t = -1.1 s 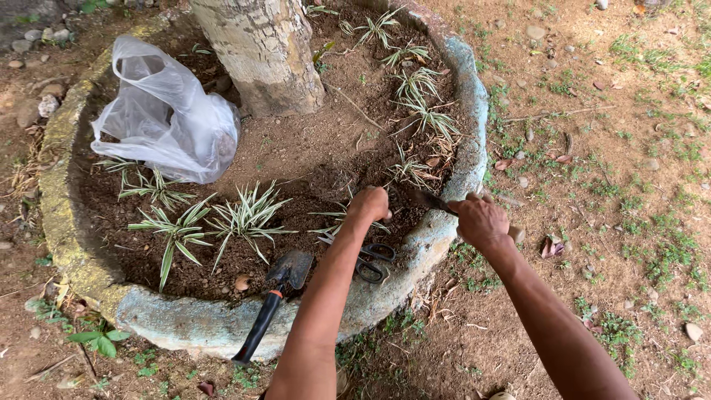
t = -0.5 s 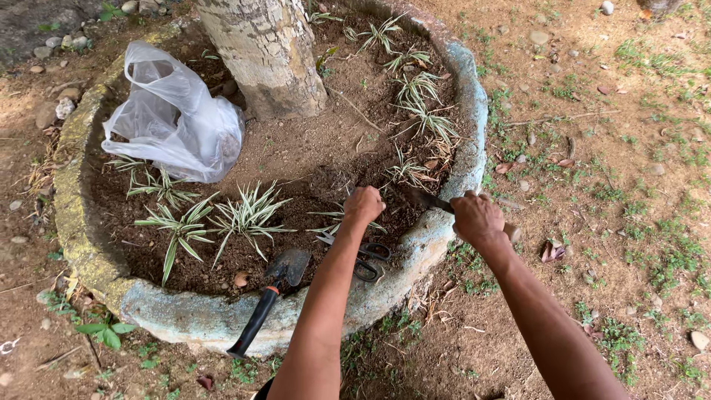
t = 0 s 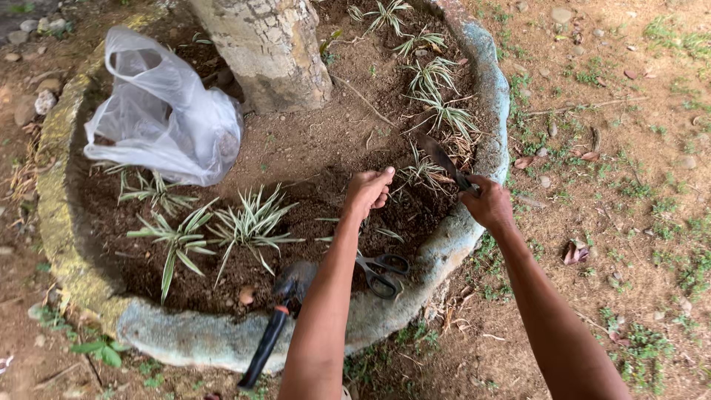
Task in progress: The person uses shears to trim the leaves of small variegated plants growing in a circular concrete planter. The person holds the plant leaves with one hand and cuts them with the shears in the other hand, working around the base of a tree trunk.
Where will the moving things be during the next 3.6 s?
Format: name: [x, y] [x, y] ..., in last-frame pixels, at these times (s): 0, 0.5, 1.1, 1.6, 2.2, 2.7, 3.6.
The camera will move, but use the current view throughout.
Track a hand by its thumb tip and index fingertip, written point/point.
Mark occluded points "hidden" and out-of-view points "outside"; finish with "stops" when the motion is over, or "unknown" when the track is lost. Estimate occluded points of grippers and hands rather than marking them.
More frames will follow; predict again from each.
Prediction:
wooden-handled knife: [463, 182] [445, 175] [448, 157] stops
black-handled shears: [371, 268] [371, 268] [371, 268] [375, 236] [456, 177] [473, 167] [446, 172]
left hand: [391, 172]/[389, 183] [407, 178]/[404, 176] [344, 239]/[334, 234] [376, 209]/[372, 208] [424, 181]/[419, 159] [421, 170]/[419, 168] [386, 171]/[383, 173]
right hand: [467, 195]/[468, 182] [447, 193]/[437, 172] [381, 224]/[380, 222] [405, 252]/[389, 241] [466, 202]/[471, 185] [474, 193]/[487, 176] [445, 187]/[454, 175]

